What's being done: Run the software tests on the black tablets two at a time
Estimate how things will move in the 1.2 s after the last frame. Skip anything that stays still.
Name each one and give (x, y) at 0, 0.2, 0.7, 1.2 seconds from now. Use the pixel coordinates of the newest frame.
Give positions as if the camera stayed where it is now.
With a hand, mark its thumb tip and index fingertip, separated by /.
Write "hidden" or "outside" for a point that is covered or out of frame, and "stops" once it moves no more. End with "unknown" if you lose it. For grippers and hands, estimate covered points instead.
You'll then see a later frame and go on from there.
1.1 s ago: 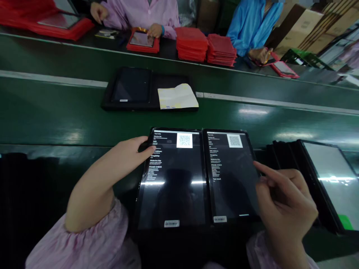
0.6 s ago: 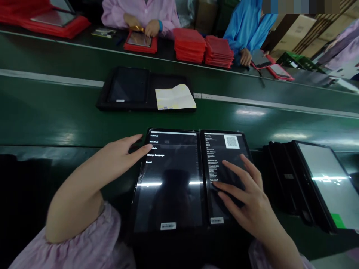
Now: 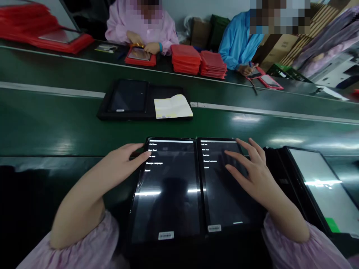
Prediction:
left hand: (150, 148)/(146, 147) (146, 146)/(145, 145) (148, 143)/(148, 140) (146, 142)/(143, 138)
right hand: (228, 164)/(223, 153) (223, 161)/(219, 149) (224, 161)/(219, 150) (238, 169)/(229, 158)

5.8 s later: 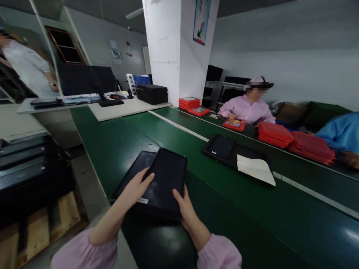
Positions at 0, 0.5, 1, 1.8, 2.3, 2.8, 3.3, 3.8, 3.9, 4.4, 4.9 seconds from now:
black tablet with barcode sticker: (164, 180) (221, 215) outside outside outside outside stops
black tablet with barcode sticker: hidden (200, 203) (221, 234) (232, 229) (226, 224) (231, 235) (220, 232) (225, 232) stops
left hand: (152, 171)/(152, 168) (204, 201)/(198, 191) (210, 217)/(203, 203) (254, 215)/(248, 209) (254, 215)/(250, 210) (233, 197)/(229, 192) (205, 219)/(200, 204) (213, 214)/(208, 196) (213, 211)/(209, 195) (221, 212)/(207, 188) (214, 205)/(209, 195)
right hand: (173, 187)/(175, 177) (242, 225)/(234, 219) outside outside outside outside outside outside outside outside outside

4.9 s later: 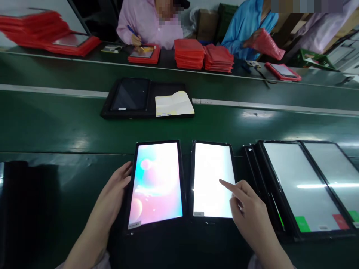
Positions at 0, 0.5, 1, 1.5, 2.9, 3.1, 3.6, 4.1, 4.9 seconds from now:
black tablet with barcode sticker: (156, 184) (157, 183) (162, 180) stops
left hand: (131, 172)/(130, 161) (134, 173)/(132, 162) (146, 184)/(137, 157) (148, 187)/(126, 163) (157, 209)/(139, 169) (153, 191)/(129, 165) (134, 203)/(131, 174) (138, 203)/(135, 175) (135, 189)/(133, 176)
right hand: (231, 194)/(216, 179) (240, 195)/(224, 183) (241, 219)/(217, 213) (241, 215)/(220, 199) (228, 221)/(201, 212) (227, 217)/(203, 209) (226, 220)/(196, 209) (223, 217)/(200, 203) (230, 174)/(224, 169)

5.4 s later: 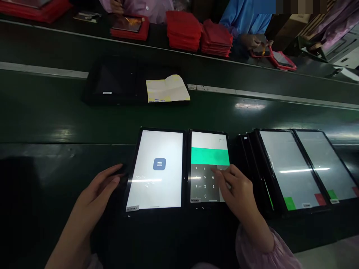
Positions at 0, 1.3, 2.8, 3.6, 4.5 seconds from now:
left hand: (122, 175)/(120, 165) (123, 173)/(133, 164) (140, 167)/(136, 152) (132, 164)/(133, 154) (141, 143)/(138, 132)
right hand: (219, 169)/(209, 166) (223, 158)/(214, 156) (174, 163)/(170, 162) (188, 154)/(182, 151) (236, 151)/(232, 144)

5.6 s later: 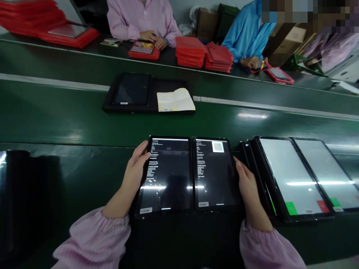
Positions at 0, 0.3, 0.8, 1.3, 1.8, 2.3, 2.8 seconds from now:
left hand: (149, 151)/(149, 141) (145, 158)/(146, 143) (143, 159)/(145, 145) (150, 157)/(143, 143) (147, 149)/(148, 139) (146, 146)/(146, 138) (146, 155)/(146, 143)
right hand: (236, 160)/(228, 157) (233, 163)/(229, 159) (196, 184)/(189, 178) (216, 163)/(211, 157) (210, 157)/(206, 151) (222, 165)/(215, 160) (218, 166)/(212, 160)

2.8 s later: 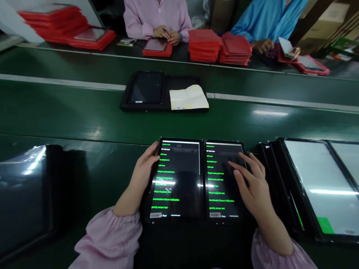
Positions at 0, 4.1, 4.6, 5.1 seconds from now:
black tablet with barcode sticker: (178, 179) (198, 171) stops
black tablet with barcode sticker: hidden (157, 224) (164, 214) (170, 196)
black tablet with barcode sticker: (21, 196) hidden (243, 179) (242, 179)
left hand: (160, 154)/(159, 142) (201, 225)/(177, 220) (198, 190)/(196, 186) (140, 177)/(143, 170)

